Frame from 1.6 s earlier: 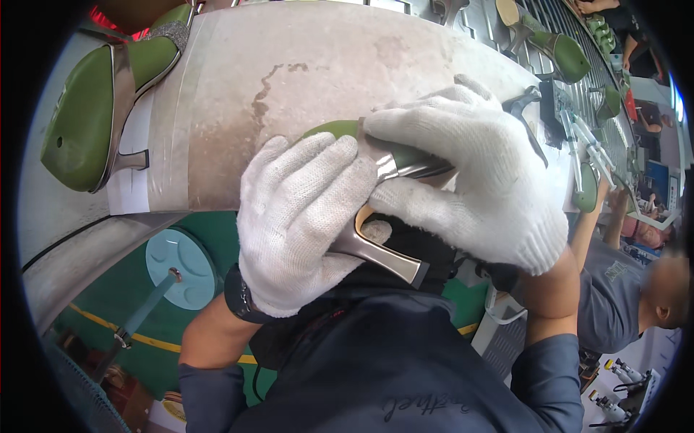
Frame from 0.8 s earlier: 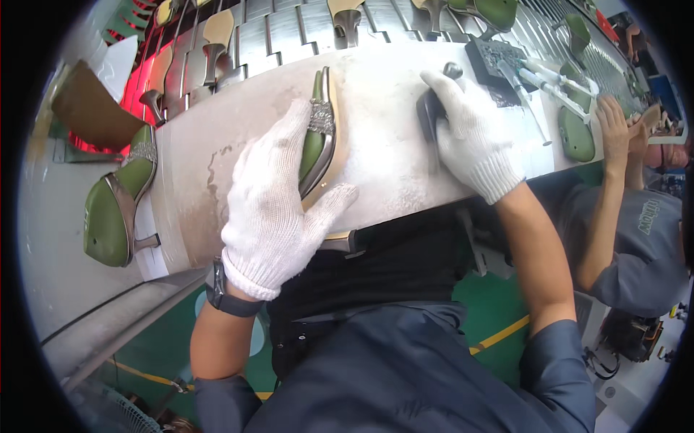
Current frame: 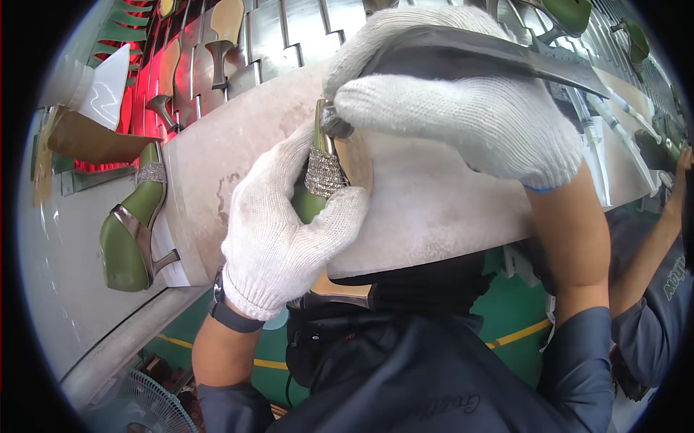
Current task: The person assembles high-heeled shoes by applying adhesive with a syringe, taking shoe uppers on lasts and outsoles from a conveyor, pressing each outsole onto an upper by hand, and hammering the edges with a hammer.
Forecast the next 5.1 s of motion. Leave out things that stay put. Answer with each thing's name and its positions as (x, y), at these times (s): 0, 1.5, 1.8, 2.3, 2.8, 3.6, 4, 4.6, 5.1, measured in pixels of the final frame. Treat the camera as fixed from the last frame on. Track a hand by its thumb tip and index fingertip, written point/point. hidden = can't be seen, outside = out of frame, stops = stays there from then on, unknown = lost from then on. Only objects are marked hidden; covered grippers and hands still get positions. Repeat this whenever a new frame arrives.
green high-heeled shoe on last: (323, 195) (330, 209) (320, 216) (324, 215) (341, 193) (352, 196) (349, 193) (227, 210) (295, 286)
dark cobbler's hammer: (455, 60) (336, 358) (348, 350) (356, 330) (436, 290) (441, 80) (448, 252) (489, 157) outside
left hand: (343, 191)/(324, 128) (304, 157)/(313, 132) (288, 197)/(299, 161) (306, 207)/(302, 165) (368, 211)/(312, 121) (356, 219)/(331, 118) (359, 220)/(331, 125) (288, 250)/(162, 126) (382, 277)/(266, 235)
right hand: (372, 111)/(347, 80) (331, 314)/(315, 288) (348, 300)/(332, 282) (356, 302)/(331, 282) (397, 245)/(390, 210) (381, 62)/(362, 60) (435, 207)/(417, 171) (451, 102)/(434, 97) outside

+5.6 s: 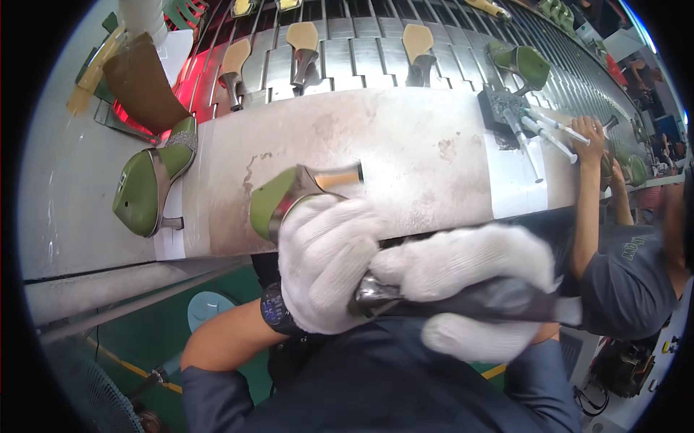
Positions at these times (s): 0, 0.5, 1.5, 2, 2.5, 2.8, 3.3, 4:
green high-heeled shoe on last: (295, 198) (297, 186) (303, 197) (318, 202) (320, 202) (309, 196) (300, 187) (303, 182)
dark cobbler's hammer: (477, 301) (422, 249) (414, 170) (394, 147) (371, 138) (363, 107) (386, 129) (445, 203)
left hand: (388, 259)/(382, 219) (353, 235)/(321, 205) (352, 244)/(343, 231) (362, 244)/(360, 240) (365, 246)/(365, 245) (355, 238)/(354, 233) (356, 239)/(344, 225) (371, 235)/(343, 209)
right hand: (420, 306)/(411, 265) (392, 258)/(386, 229) (371, 189)/(371, 181) (345, 173)/(344, 158) (326, 156)/(328, 146) (311, 143)/(315, 140) (337, 153)/(351, 163) (433, 235)/(398, 177)

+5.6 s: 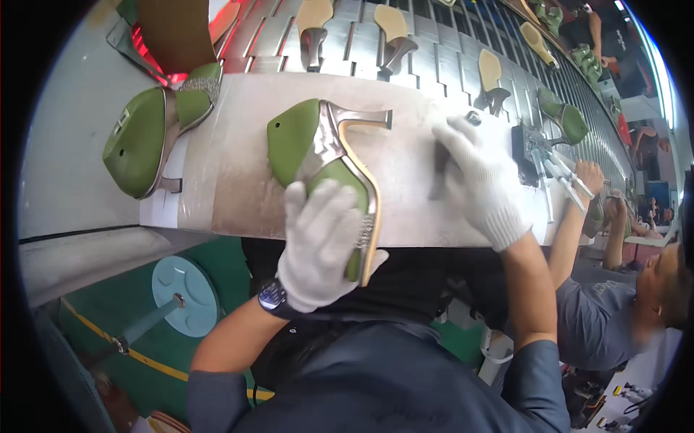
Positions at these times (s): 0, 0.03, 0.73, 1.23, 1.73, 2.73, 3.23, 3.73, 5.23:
green high-heeled shoe on last: (323, 162) (318, 166) (477, 76) (478, 57) stops
shoe upper on green last: (537, 43) (537, 43) (537, 43) (537, 43) (537, 43) outside (206, 154) (229, 165) (318, 155)
tan outsole with metallic heel: (491, 81) (491, 81) (491, 81) (491, 81) (506, 36) outside (360, 144) (367, 123) (410, 294)
left hand: (370, 246)/(349, 206) (364, 251)/(337, 204) (324, 192)/(312, 152) (345, 209)/(343, 179) (344, 217)/(339, 188) (326, 206)/(318, 169) (247, 181)/(220, 144) (212, 177)/(217, 136) (348, 188)/(329, 70)
right hand: (449, 162)/(441, 138) (451, 169)/(443, 143) (511, 110)/(487, 78) (505, 28)/(509, 41) (505, 47)/(507, 49) outside (360, 147)/(342, 147) (405, 93)/(420, 75) (394, 328)/(377, 314)

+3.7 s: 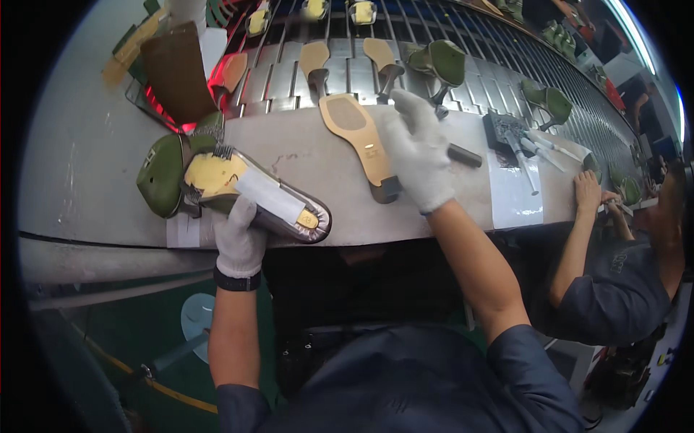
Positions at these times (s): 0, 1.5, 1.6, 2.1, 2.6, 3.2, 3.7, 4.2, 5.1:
shoe upper on green last: (252, 195) (333, 184) (336, 187) (346, 217) (352, 218) (353, 242) (320, 182) (358, 203) (303, 253)
tan outsole with metallic heel: (361, 141) (410, 269) (384, 275) (370, 273) (368, 274) (367, 292) (352, 255) (396, 200) (281, 297)
left hand: (240, 195)/(241, 165) (334, 170)/(314, 100) (346, 196)/(328, 123) (367, 336)/(351, 180) (381, 339)/(360, 186) (282, 254)/(355, 208) (244, 116)/(339, 152) (303, 112)/(357, 91) (188, 235)/(249, 204)
right hand: (386, 110)/(397, 93) (399, 299)/(383, 289) (381, 303)/(363, 293) (376, 296)/(358, 303) (377, 299)/(360, 299) (367, 312)/(358, 318) (374, 269)/(355, 286) (413, 191)/(380, 191) (318, 333)/(319, 309)

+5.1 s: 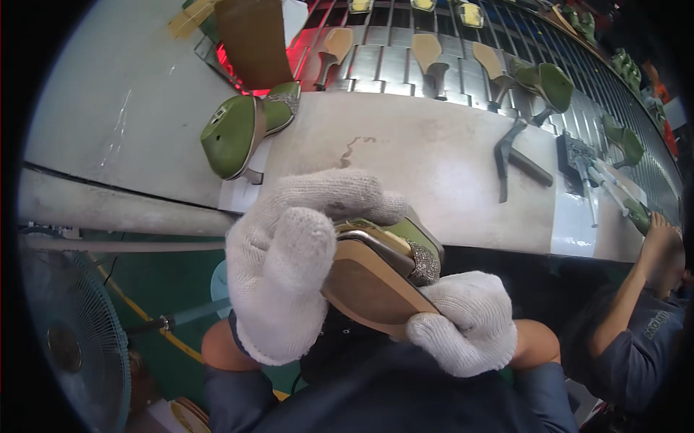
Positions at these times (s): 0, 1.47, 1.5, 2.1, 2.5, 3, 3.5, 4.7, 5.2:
shoe upper on green last: (396, 244) (412, 212) (404, 217) (396, 211) (378, 191) (373, 190) (370, 182) (405, 208) (406, 207)
tan outsole with metallic heel: (374, 290) (426, 179) (418, 185) (428, 268) (398, 224) (389, 222) (385, 214) (428, 193) (428, 187)
left hand: (302, 211)/(356, 181) (339, 157)/(362, 149) (334, 156)/(353, 146) (361, 126)/(408, 145) (318, 137)/(401, 149) (319, 137)/(397, 148) (319, 121)/(395, 141) (417, 124)/(426, 118) (419, 113)/(431, 117)
right hand: (396, 331)/(399, 305) (525, 201)/(511, 174) (510, 218)/(498, 192) (439, 258)/(434, 215) (411, 246)/(399, 215) (401, 227)/(382, 198) (407, 217)/(385, 177) (405, 183)/(419, 157) (411, 199)/(421, 146)

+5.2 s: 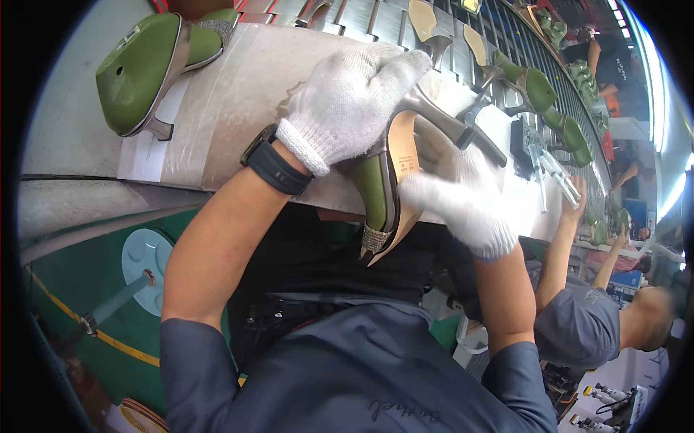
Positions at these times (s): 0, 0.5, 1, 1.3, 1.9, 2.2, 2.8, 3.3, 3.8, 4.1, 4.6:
dark cobbler's hammer: (479, 128) (479, 128) (479, 128) (479, 128) (479, 128) (479, 128) (479, 128) (483, 133) (530, 185) (526, 148) (520, 126)
shoe upper on green last: (374, 179) (359, 166) (380, 147) (379, 148) (365, 167) (373, 168) (384, 163) (399, 152) (424, 157) stops
tan outsole with metallic heel: (406, 157) (381, 151) (372, 193) (371, 195) (370, 223) (380, 233) (386, 225) (415, 186) (434, 179) (429, 179) (434, 170)
left hand: (412, 66)/(415, 73) (381, 109)/(358, 60) (362, 215)/(361, 152) (364, 217)/(363, 160) (347, 222)/(349, 127) (352, 212)/(354, 119) (361, 199)/(362, 121) (384, 181)/(375, 114) (411, 188)/(454, 114) (395, 194)/(443, 115) (396, 197)/(441, 116)
right hand: (397, 172)/(400, 105) (375, 160)/(381, 112) (407, 174)/(420, 109) (405, 171)/(413, 115) (397, 207)/(393, 188) (393, 209)/(401, 197) (409, 196)/(412, 134) (481, 134)/(488, 113) (494, 171)/(496, 149) (490, 139)/(478, 125) (493, 106)/(478, 99)

